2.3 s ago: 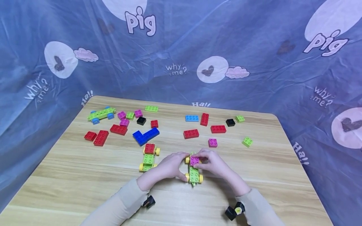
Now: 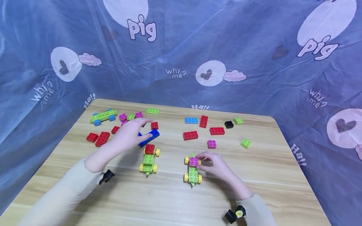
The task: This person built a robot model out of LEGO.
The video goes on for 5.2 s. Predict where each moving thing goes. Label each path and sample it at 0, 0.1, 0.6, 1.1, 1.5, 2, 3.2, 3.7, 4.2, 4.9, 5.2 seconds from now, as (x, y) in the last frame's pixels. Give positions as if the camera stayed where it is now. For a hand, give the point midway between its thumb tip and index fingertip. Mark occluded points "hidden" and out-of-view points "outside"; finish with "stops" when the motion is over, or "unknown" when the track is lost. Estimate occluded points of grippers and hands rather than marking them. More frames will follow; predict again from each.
left hand: (155, 128) (150, 127) (134, 122) (136, 107) (141, 104) (146, 105) (152, 110) (152, 112) (153, 113) (154, 109) (157, 109)

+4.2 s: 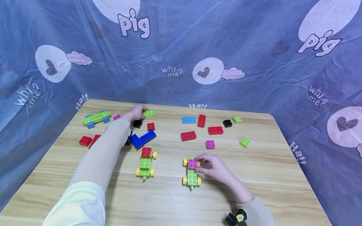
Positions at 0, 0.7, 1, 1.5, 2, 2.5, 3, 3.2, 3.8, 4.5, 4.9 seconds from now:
lime green flat rectangular brick: (149, 113) (150, 110) (152, 108) (163, 108) (172, 125) (178, 142) (186, 155) (188, 157) (189, 161) (191, 163) (193, 165)
left hand: (149, 113) (150, 109) (153, 109) (163, 109) (173, 127) (180, 145) (187, 158) (189, 161) (190, 164) (190, 165) (193, 167)
right hand: (198, 167) (198, 166) (198, 166) (198, 166) (199, 165) (199, 161) (198, 156) (196, 158) (197, 159) (198, 159) (199, 161)

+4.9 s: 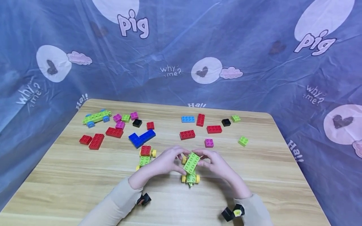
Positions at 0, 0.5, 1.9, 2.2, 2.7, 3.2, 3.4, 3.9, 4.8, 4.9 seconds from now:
right hand: (198, 159) (198, 160) (196, 165) stops

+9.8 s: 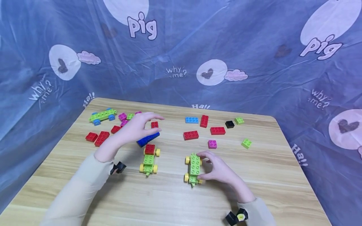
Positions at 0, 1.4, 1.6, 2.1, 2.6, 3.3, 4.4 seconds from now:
red square brick: (154, 125) (154, 125) (154, 125) (155, 125) (155, 125) (155, 123) (171, 123)
left hand: (165, 125) (156, 121) (157, 124) (159, 124) (159, 125) (159, 122) (175, 123)

